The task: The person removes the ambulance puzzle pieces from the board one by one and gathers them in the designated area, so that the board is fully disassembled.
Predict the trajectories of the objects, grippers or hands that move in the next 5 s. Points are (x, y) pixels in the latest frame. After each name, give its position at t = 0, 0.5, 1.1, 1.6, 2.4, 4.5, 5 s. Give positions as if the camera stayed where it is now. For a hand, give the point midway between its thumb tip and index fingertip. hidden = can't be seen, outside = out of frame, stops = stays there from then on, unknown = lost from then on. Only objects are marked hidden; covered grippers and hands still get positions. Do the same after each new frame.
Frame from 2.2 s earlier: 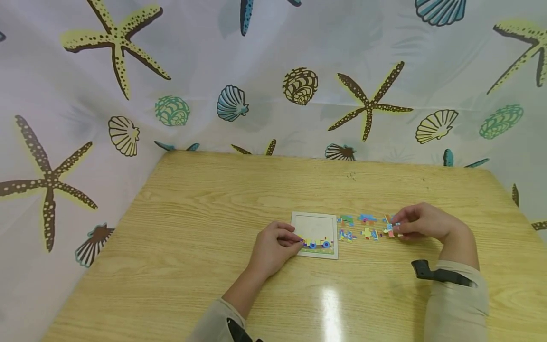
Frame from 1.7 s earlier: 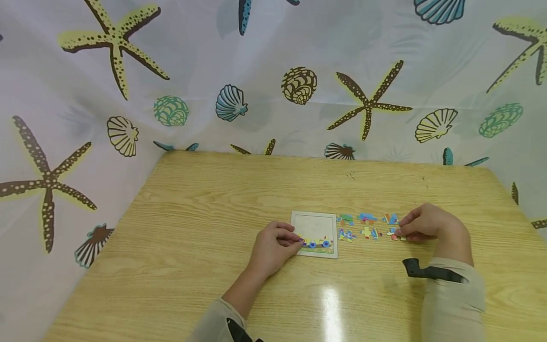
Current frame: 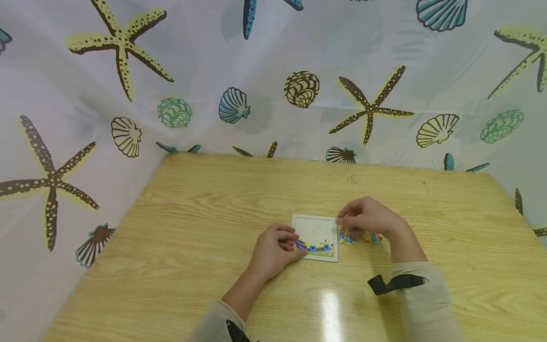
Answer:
corner puzzle piece with purple-blue patch: (301, 244) (300, 244) (300, 245) (299, 244) (301, 243) (349, 254) (348, 257)
right hand: (318, 216) (305, 221) (292, 231) (285, 234) (285, 231) (326, 242) (328, 246)

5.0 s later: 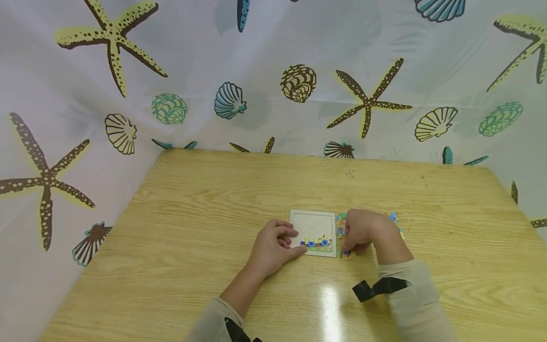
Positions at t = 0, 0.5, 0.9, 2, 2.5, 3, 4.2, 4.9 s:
edge puzzle piece with blue wheel and dark stripe: (310, 245) (310, 245) (310, 245) (310, 246) (310, 245) (309, 242) (346, 238) (366, 246)
right hand: (326, 241) (314, 232) (303, 230) (297, 237) (297, 237) (298, 233) (329, 228) (347, 234)

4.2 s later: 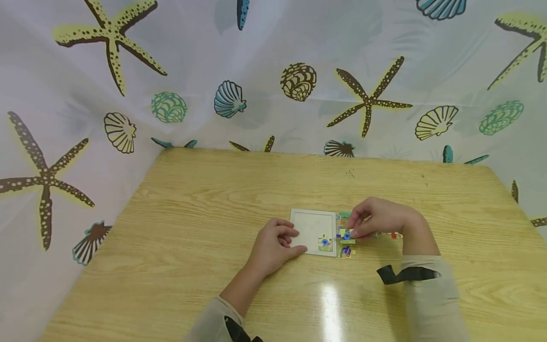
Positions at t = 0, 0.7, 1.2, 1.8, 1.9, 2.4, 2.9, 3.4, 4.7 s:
edge puzzle piece with blue wheel and dark stripe: (346, 237) (366, 245) (365, 249) stops
yellow corner puzzle piece with blue wheel: (325, 243) (325, 243) (325, 243) (325, 243) (325, 243) (325, 243) (325, 244) (325, 243) (375, 244)
right hand: (329, 227) (347, 233) (349, 238) (334, 228) (330, 227) (308, 232) (305, 237) (303, 234) (349, 233)

